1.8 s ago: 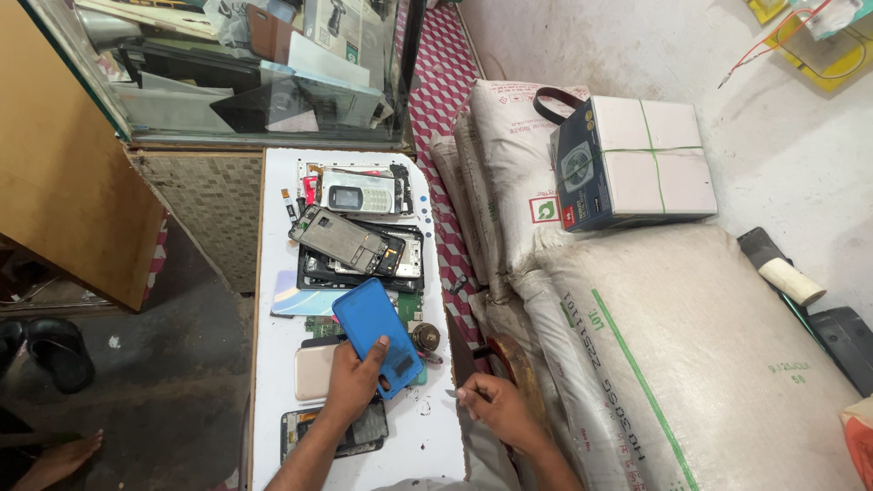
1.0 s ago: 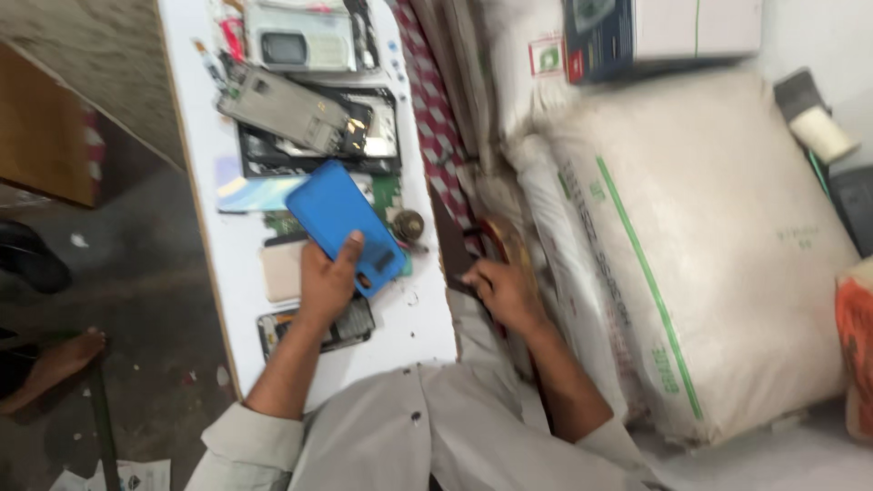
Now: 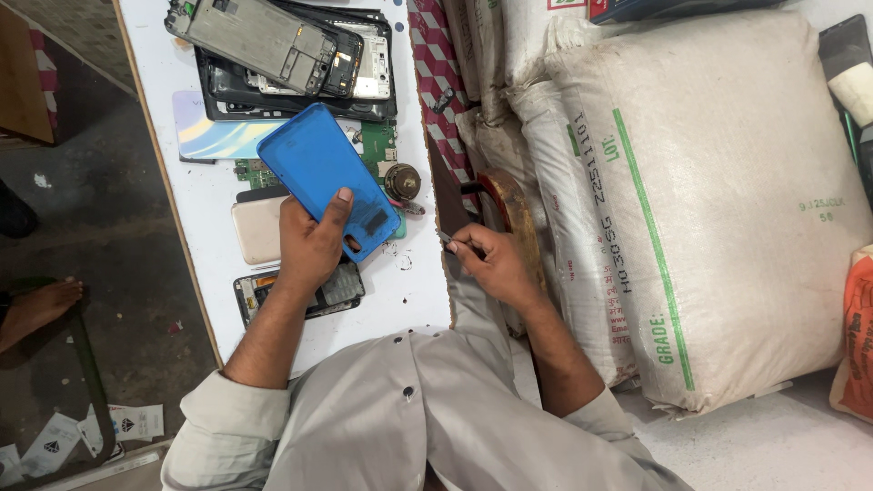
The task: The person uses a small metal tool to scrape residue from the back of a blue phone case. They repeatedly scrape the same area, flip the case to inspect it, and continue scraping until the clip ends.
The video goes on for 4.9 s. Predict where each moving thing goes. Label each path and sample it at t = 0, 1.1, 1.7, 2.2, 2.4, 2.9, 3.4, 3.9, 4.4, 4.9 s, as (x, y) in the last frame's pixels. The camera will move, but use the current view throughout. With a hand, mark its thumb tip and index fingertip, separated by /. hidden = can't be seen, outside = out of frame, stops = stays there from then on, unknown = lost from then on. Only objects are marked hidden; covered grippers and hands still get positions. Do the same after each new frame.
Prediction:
small metal scraping tool: (446, 239) (450, 254) (449, 244) (451, 257) (451, 261) (450, 250) (449, 241) (449, 258) (452, 272) (453, 266)
right hand: (450, 246)/(450, 249) (451, 264)/(453, 270) (451, 252)/(449, 260) (453, 263)/(451, 269) (452, 269)/(454, 276) (456, 256)/(455, 264) (450, 246)/(450, 257) (452, 263)/(453, 274) (451, 279)/(453, 288) (459, 269)/(462, 280)

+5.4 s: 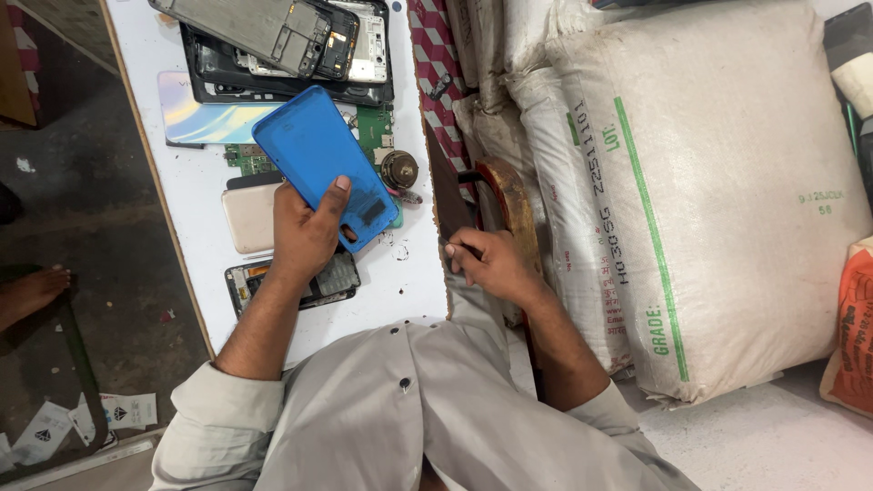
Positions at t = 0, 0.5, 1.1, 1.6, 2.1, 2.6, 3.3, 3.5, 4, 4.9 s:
small metal scraping tool: (446, 247) (451, 230) (442, 225) (445, 232) (449, 226) (447, 233) (432, 199) (408, 205) (391, 189) (386, 209)
left hand: (344, 176)/(350, 201) (346, 176)/(352, 202) (347, 175)/(353, 201) (349, 173)/(354, 199) (358, 160)/(365, 183) (360, 151)/(370, 178) (354, 149)/(373, 161) (350, 156)/(370, 139) (351, 163)/(367, 144) (336, 169)/(378, 175)
right hand: (449, 250)/(452, 258) (463, 236)/(458, 223) (449, 230)/(443, 220) (448, 238)/(442, 231) (456, 225)/(444, 223) (443, 230)/(440, 233) (433, 193)/(427, 193) (404, 200)/(401, 198) (394, 201)/(391, 183) (392, 219)/(391, 207)

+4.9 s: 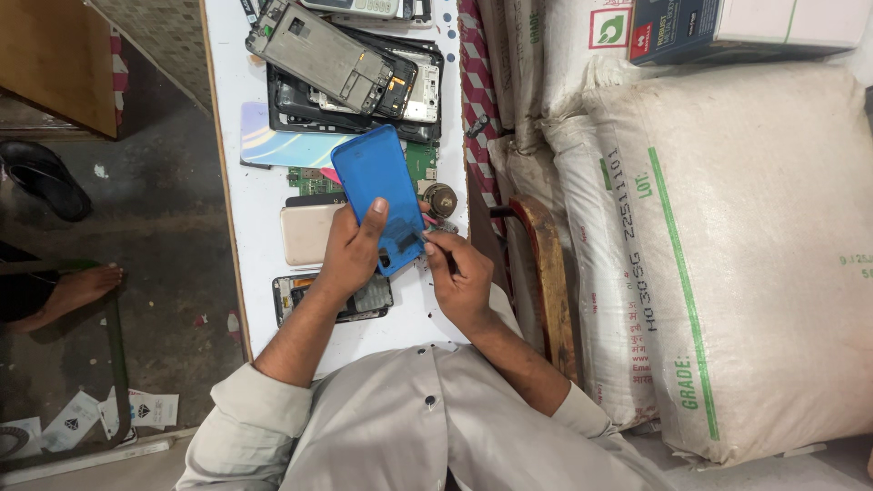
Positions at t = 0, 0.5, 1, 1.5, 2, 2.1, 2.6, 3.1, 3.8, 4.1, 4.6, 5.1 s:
left hand: (381, 196)/(418, 204) (385, 195)/(417, 203) (390, 198)/(407, 210) (394, 196)/(415, 203) (393, 197)/(419, 205) (391, 198)/(417, 207) (387, 196)/(413, 206) (388, 199)/(407, 207) (388, 198)/(415, 207) (390, 198)/(400, 216) (390, 201)/(401, 215) (391, 203)/(409, 214)

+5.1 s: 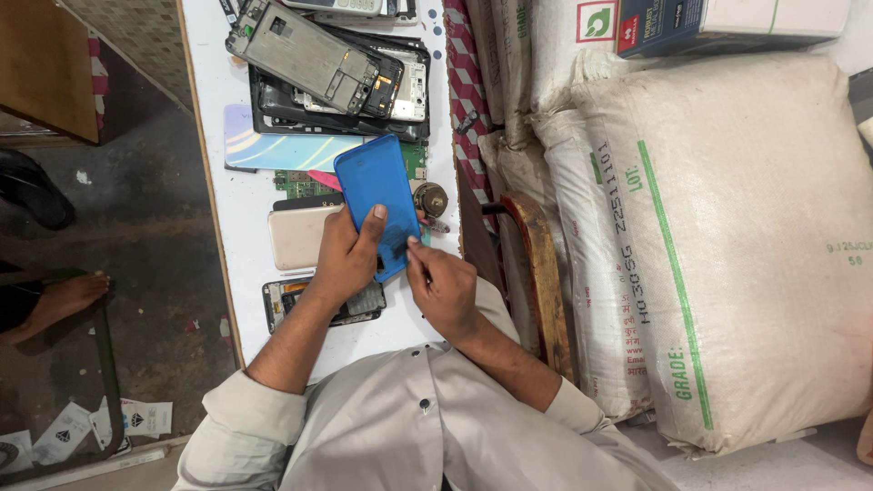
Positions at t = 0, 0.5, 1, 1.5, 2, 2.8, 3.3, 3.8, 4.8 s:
blue phone case: (378, 207) (374, 207) (374, 205) (381, 209) (383, 210) (379, 209) (381, 210) (378, 209) (357, 197)
small metal scraping tool: (409, 241) (395, 251) (389, 255) (401, 244) (403, 238) (398, 247) (393, 249) (407, 243) (403, 247)
left hand: (382, 203)/(401, 213) (378, 203)/(402, 212) (381, 206)/(400, 210) (386, 210)/(404, 217) (387, 212)/(401, 222) (385, 211)/(388, 230) (386, 211)/(393, 229) (386, 213)/(408, 216) (364, 203)/(391, 197)
right hand: (406, 253)/(411, 246) (396, 267)/(396, 252) (391, 270)/(391, 255) (404, 255)/(406, 243) (409, 251)/(409, 239) (408, 254)/(407, 245) (406, 255)/(405, 245) (411, 251)/(412, 241) (404, 257)/(407, 246)

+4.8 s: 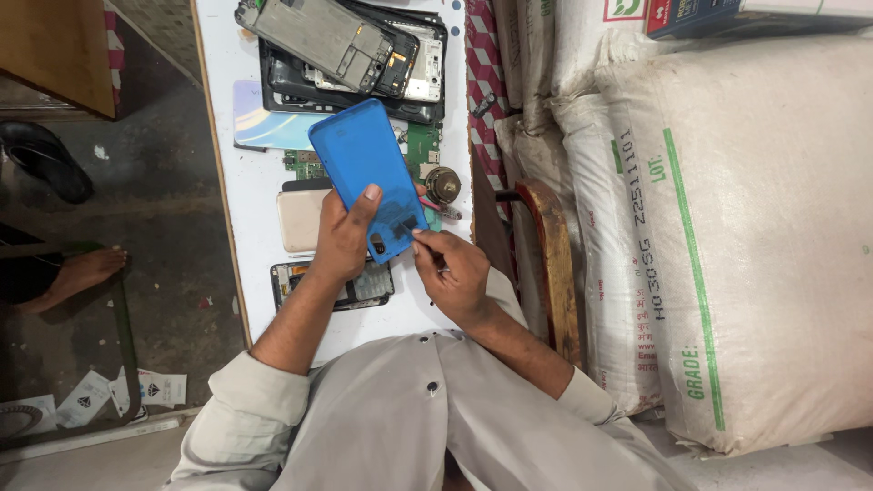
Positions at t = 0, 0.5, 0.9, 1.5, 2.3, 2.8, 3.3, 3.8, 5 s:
blue phone case: (368, 180) (372, 182) (374, 185) (369, 186) (343, 263) (346, 250) (275, 219) (268, 224) (331, 224)
small metal scraping tool: (413, 232) (410, 235) (419, 227) (440, 215) (447, 223) (451, 222) (449, 225) (445, 226) (440, 222)
left hand: (375, 186)/(403, 181) (376, 187)/(406, 181) (379, 190)/(412, 189) (379, 193)/(408, 191) (320, 269)/(348, 220) (361, 264)/(380, 230) (264, 234)/(274, 181) (267, 237)/(281, 181) (342, 239)/(359, 195)
right hand: (414, 242)/(417, 231) (416, 243)/(417, 232) (421, 241)/(420, 229) (445, 235)/(447, 214) (454, 236)/(456, 229) (459, 237)/(460, 229) (458, 237)/(459, 232) (453, 238)/(453, 233) (450, 236)/(449, 231)

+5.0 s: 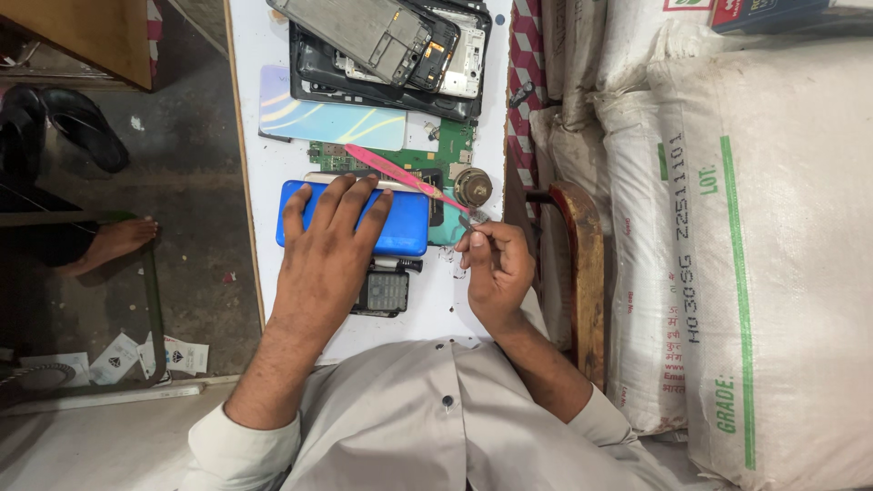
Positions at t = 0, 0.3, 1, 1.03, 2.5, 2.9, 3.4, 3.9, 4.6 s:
gold phone back cover: (362, 183) (362, 183) (388, 193) (389, 194) (378, 232) (382, 234) (347, 216) (340, 214) (338, 224)
left hand: (364, 235)/(384, 191) (364, 230)/(385, 189) (368, 260)/(383, 193) (366, 260)/(381, 193) (347, 213)/(359, 193) (360, 222)/(365, 195) (336, 207)/(334, 187) (330, 209)/(332, 188) (361, 218)/(337, 184)

